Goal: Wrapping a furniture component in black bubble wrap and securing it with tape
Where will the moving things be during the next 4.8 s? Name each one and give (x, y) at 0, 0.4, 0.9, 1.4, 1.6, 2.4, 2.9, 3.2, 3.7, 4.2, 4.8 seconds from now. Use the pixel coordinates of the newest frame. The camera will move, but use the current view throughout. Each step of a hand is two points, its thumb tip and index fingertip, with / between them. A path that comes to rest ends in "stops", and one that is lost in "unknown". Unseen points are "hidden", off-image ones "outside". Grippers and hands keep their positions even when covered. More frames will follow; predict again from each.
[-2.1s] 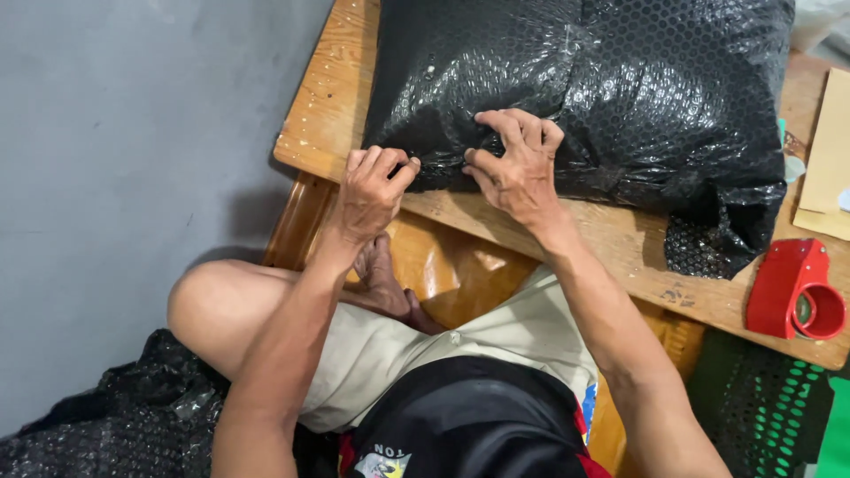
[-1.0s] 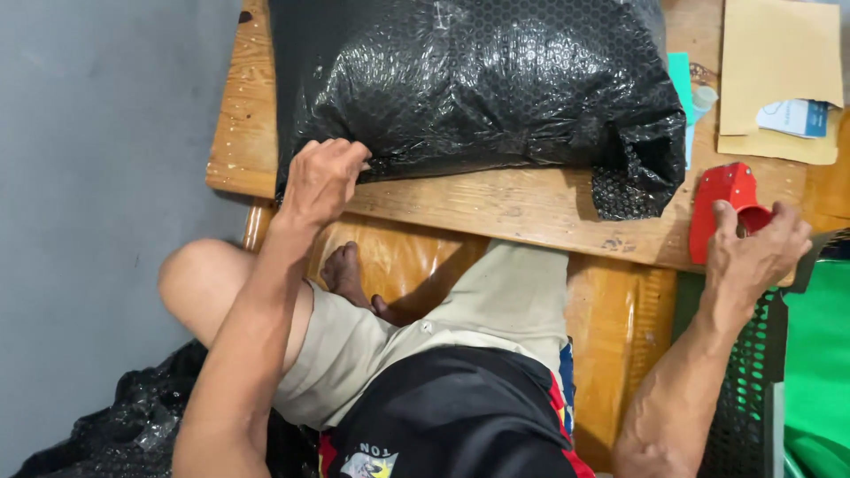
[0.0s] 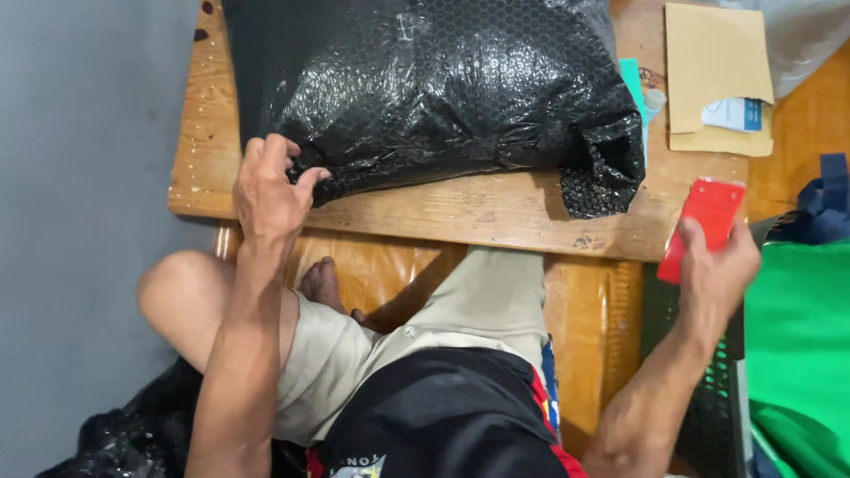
black bubble-wrapped package: (428, 77) (426, 90) (449, 108) stops
red tape dispenser: (701, 228) (514, 277) (436, 291) (427, 297) (428, 298) (431, 308) (438, 298) (434, 302) (432, 300) (432, 299) (514, 263)
piece of clear tape: hidden hidden hidden hidden hidden hidden hidden hidden hidden (406, 266) (440, 259)
left hand: (326, 171)/(295, 156) (300, 173)/(298, 163) (358, 255)/(388, 230) (394, 260)/(384, 239) (392, 260)/(376, 237) (395, 256)/(375, 228) (389, 259)/(368, 227) (392, 261)/(368, 227) (387, 259)/(362, 225) (403, 271)/(379, 236) (521, 372)/(526, 335)
right hand: (687, 221)/(705, 215) (516, 293)/(523, 255) (439, 311)/(440, 263) (422, 346)/(427, 273) (421, 344)/(422, 274) (426, 344)/(425, 279) (427, 343)/(428, 282) (429, 345)/(430, 282) (425, 343)/(427, 281) (423, 336)/(423, 282) (501, 288)/(513, 268)

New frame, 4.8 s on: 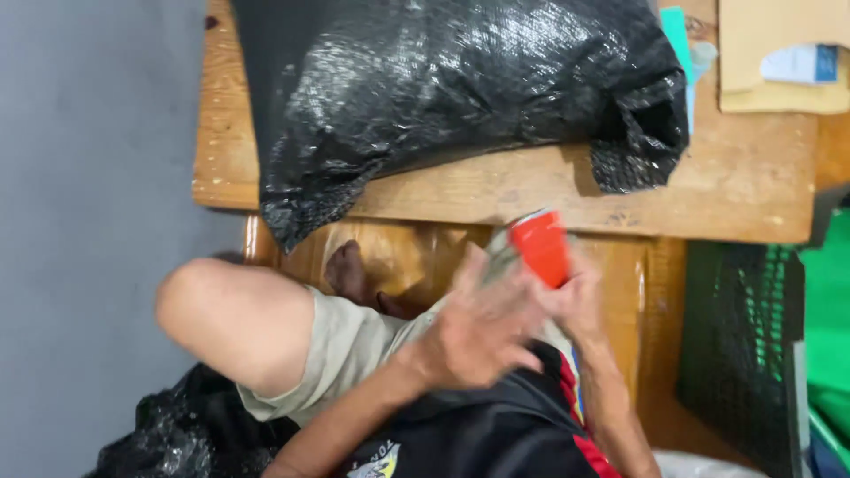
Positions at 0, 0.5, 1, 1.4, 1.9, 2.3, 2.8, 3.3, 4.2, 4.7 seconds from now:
black bubble-wrapped package: (458, 69) (458, 69) (458, 69) (458, 69) (458, 69) (454, 82) (448, 73) (426, 63) (420, 56) (413, 49)
red tape dispenser: (534, 250) (743, 178) (732, 193) stops
piece of clear tape: (452, 249) (490, 241) (476, 239) (448, 243) (434, 261) (462, 250) (422, 226) (373, 216) (320, 196) (312, 178)
left hand: (538, 366)/(543, 328) (461, 311)/(458, 215) (408, 300)/(446, 207) (410, 333)/(417, 220) (453, 328)/(394, 228) (391, 216)/(360, 183) (347, 180)/(341, 187) (330, 190)/(327, 194) (297, 161)/(300, 153) (297, 162)/(297, 153)
right hand: (520, 276)/(533, 255) (704, 187)/(779, 170) (594, 212)/(602, 192) (466, 244)/(467, 225) (442, 262)/(449, 251) (472, 250)/(483, 242) (427, 234)/(436, 227) (386, 214)/(393, 175) (332, 193)/(344, 147) (324, 173)/(338, 132)

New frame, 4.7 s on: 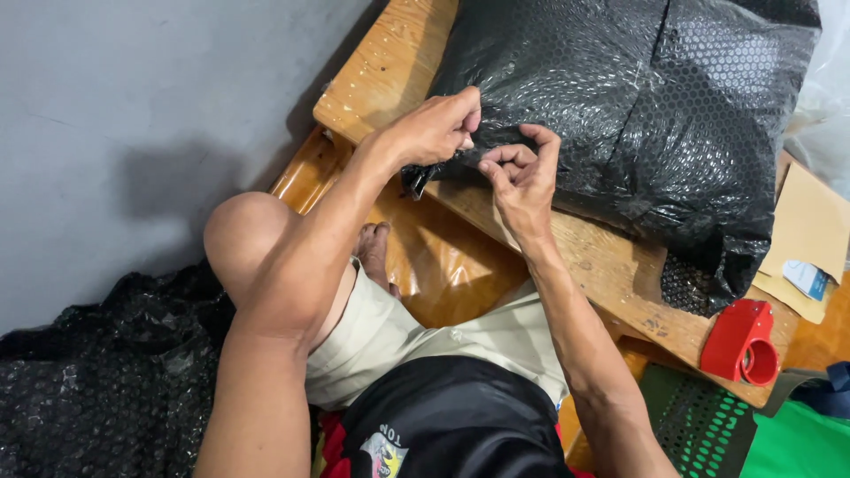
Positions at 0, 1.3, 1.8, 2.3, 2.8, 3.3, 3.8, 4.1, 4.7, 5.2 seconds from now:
left hand: (460, 136)/(468, 129) (459, 126)/(450, 106) (463, 147)/(460, 106) (462, 146)/(460, 106) (462, 144)/(459, 106) (471, 140)/(460, 106) (471, 138)/(459, 105) (465, 132)/(456, 111) (410, 173)/(397, 154) (408, 182)/(400, 175)
right hand: (484, 160)/(521, 135) (479, 146)/(514, 127) (474, 139)/(532, 114) (474, 130)/(526, 104) (486, 135)/(528, 101) (489, 144)/(526, 101) (469, 163)/(524, 100) (477, 171)/(521, 100) (474, 168)/(520, 99) (460, 169)/(521, 98)

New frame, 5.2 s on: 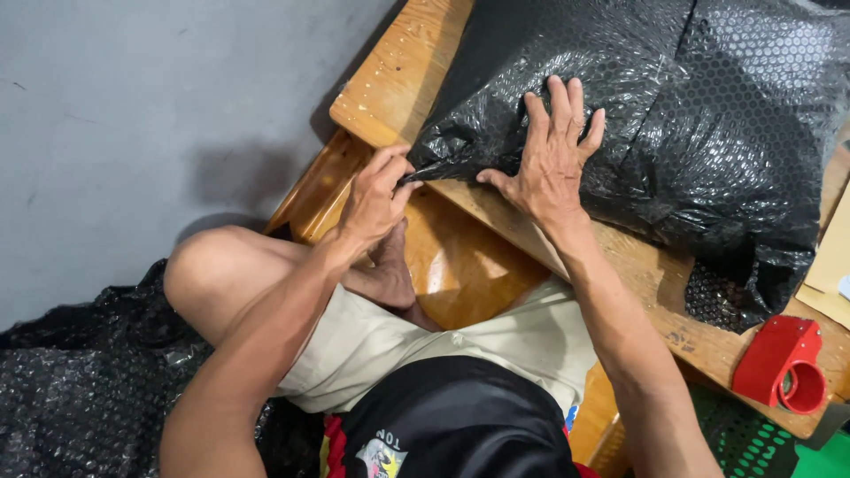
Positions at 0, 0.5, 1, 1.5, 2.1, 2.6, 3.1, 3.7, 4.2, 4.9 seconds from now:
left hand: (416, 183)/(408, 175) (408, 179)/(404, 175) (405, 178)/(385, 158) (421, 187)/(411, 171) (406, 167)/(395, 161) (404, 165)/(400, 166) (406, 162)/(394, 158) (400, 160)/(394, 157) (397, 160)/(396, 158) (408, 175)/(389, 144)
right hand: (467, 170)/(531, 97) (476, 174)/(529, 98) (481, 181)/(523, 100) (483, 181)/(522, 100) (474, 173)/(521, 102) (461, 166)/(516, 91) (451, 152)/(497, 87) (451, 151)/(497, 88) (421, 162)/(437, 137) (421, 170)/(418, 150)

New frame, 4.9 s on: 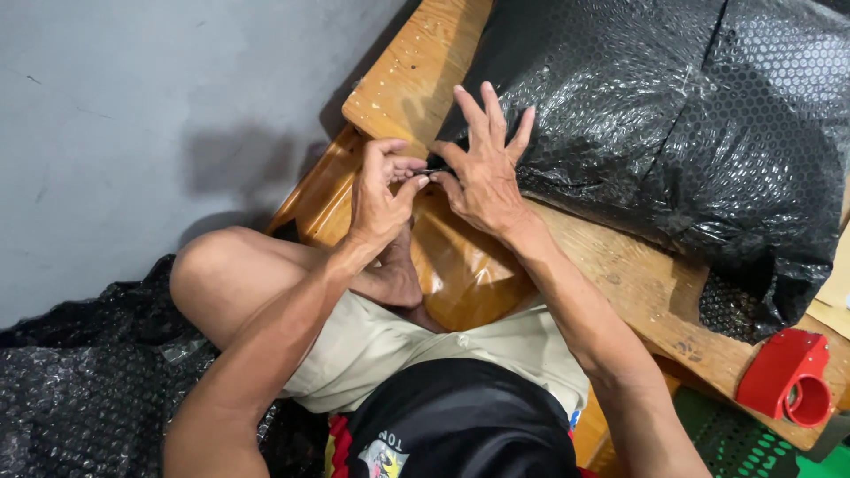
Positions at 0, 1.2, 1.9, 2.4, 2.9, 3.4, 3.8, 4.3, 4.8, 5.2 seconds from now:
black bubble-wrapped package: (667, 117) (667, 117) (662, 115) (666, 123) (663, 144) (639, 146) (637, 135) (664, 131) (644, 137) (640, 139)
red tape dispenser: (785, 378) (785, 378) (785, 378) (785, 378) (785, 378) (785, 378) (785, 378) (785, 378) (755, 360) (767, 363)
left hand: (422, 178)/(404, 147) (423, 167)/(422, 164) (420, 171)/(421, 161) (428, 176)/(425, 161) (442, 169)/(432, 160) (438, 162)/(432, 167) (450, 160)/(446, 165) (469, 181)/(463, 182) (451, 186)/(448, 185) (456, 191)/(445, 183)
right hand: (436, 174)/(434, 153) (419, 154)/(436, 149) (433, 176)/(439, 164) (447, 197)/(450, 158) (642, 294)/(668, 290) (691, 282)/(741, 281) (784, 341)/outside (809, 268)/(847, 260) (760, 351)/(792, 362) (759, 337)/(801, 349)

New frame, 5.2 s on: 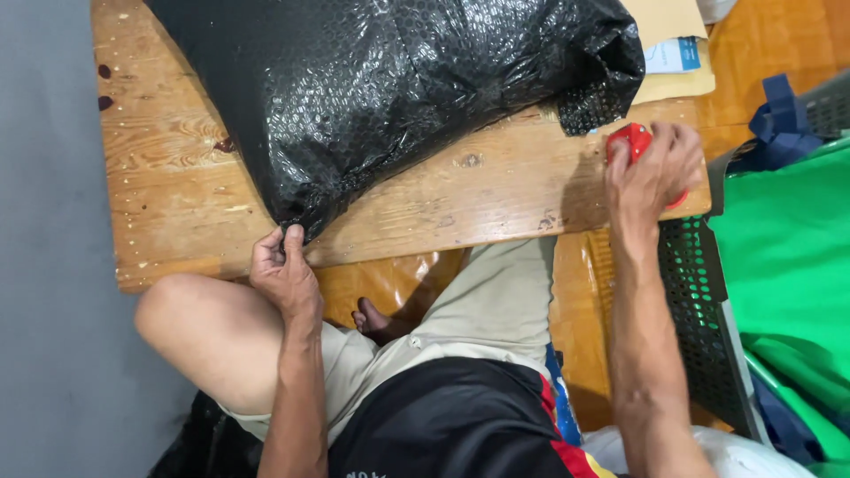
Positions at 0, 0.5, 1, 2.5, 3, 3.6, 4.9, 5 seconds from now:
black bubble-wrapped package: (398, 66) (395, 69) (392, 72) (419, 83) (409, 72) (403, 90) (379, 72) (376, 72)
red tape dispenser: (640, 159) (638, 179) stops
small light-blue plastic scoop: hidden hidden (655, 39) (647, 74) stops
right hand: (619, 144)/(651, 129) (599, 106)/(613, 106) (656, 78)/(658, 77) (524, 166)/(533, 156) (538, 185)/(546, 175) (540, 190)/(558, 178) (280, 236)/(262, 223) (280, 236)/(257, 230)

